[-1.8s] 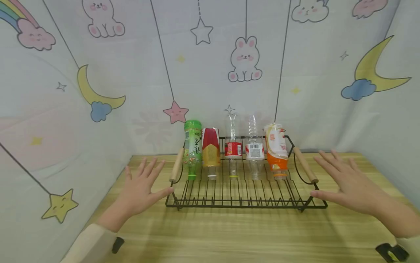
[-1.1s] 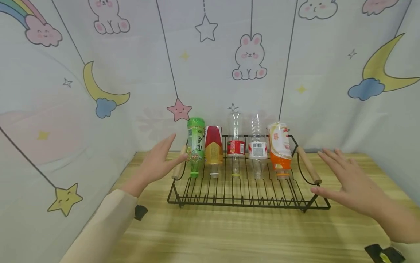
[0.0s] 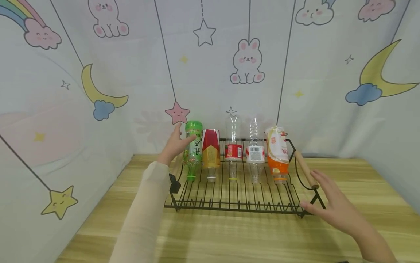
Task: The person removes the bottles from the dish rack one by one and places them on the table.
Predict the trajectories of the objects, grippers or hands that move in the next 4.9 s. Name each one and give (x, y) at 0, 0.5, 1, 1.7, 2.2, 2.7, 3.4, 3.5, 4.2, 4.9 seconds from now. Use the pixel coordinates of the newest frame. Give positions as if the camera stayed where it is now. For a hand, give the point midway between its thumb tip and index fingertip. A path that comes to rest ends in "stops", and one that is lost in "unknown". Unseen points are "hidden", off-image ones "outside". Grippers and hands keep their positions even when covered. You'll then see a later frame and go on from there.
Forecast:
green plastic tea bottle: (194, 149) (194, 148) (194, 149) (194, 148) (194, 145) (192, 141) (203, 135) (208, 138) (232, 152) (246, 177)
left hand: (185, 129) (188, 133) (190, 136) (190, 135) (189, 131) (188, 126) (204, 121) (208, 122) (234, 135) (252, 158)

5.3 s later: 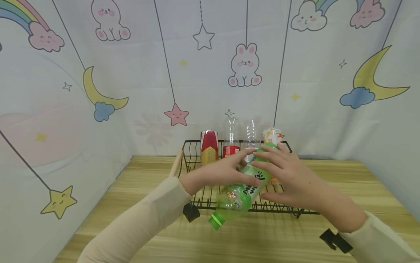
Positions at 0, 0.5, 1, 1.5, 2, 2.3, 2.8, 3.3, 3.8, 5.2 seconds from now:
green plastic tea bottle: (247, 184) (247, 187) (250, 178) (268, 159) (305, 135) (333, 126) (358, 126) (375, 138) (387, 158) (386, 171)
left hand: (253, 164) (255, 166) (251, 157) (234, 136) (213, 124) (204, 124) (199, 121) (198, 130) (201, 141) (205, 154)
right hand: (250, 179) (249, 183) (253, 176) (273, 158) (311, 139) (331, 131) (354, 131) (369, 143) (385, 165) (385, 179)

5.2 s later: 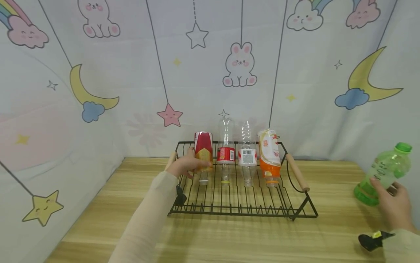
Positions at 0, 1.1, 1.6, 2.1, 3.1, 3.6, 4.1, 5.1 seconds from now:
bottle with red and gold label: (204, 155) (196, 148) (201, 147) (217, 157) (242, 183) (251, 194) (253, 201) (254, 206)
left hand: (199, 156) (193, 147) (196, 144) (210, 152) (233, 175) (242, 186) (245, 191) (249, 194)

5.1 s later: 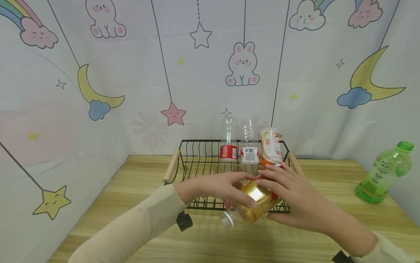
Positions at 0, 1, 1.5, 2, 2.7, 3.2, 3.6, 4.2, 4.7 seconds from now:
bottle with red and gold label: (256, 197) (264, 190) (290, 169) (318, 153) (338, 147) (342, 149) (340, 155) (341, 161) (339, 164)
left hand: (251, 190) (250, 169) (238, 148) (232, 133) (221, 125) (216, 129) (217, 133) (222, 144) (223, 148)
right hand: (255, 198) (266, 185) (293, 170) (314, 156) (335, 148) (338, 150) (337, 155) (338, 162) (338, 164)

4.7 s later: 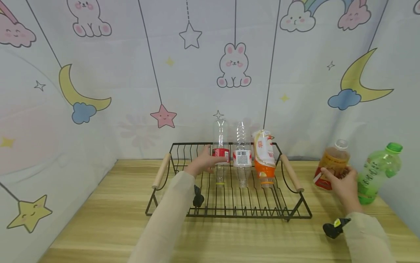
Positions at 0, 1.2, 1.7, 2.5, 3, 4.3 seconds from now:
bottle with red and gold label: (332, 166) (334, 169) (343, 171) stops
clear bottle with red label: (221, 153) (221, 151) (220, 142) (230, 148) (247, 176) (261, 226)
left hand: (216, 151) (216, 151) (215, 143) (225, 149) (239, 176) (252, 224)
right hand: (330, 166) (333, 163) (347, 148) (329, 137) (292, 160) (252, 224)

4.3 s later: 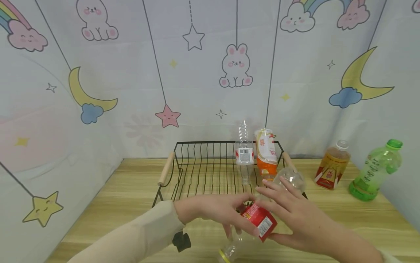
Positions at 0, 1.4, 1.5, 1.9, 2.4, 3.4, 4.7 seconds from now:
clear bottle with red label: (262, 217) (304, 186) (312, 182) (346, 170) (379, 170) (412, 181) (413, 194)
clear ribbed bottle with white label: (244, 152) (244, 152) (244, 152) (244, 152) (244, 152) (244, 152) (253, 148)
left hand: (253, 217) (244, 159) (244, 155) (241, 138) (235, 124) (232, 137) (238, 149)
right hand: (254, 217) (298, 186) (304, 183) (338, 171) (371, 168) (405, 180) (404, 197)

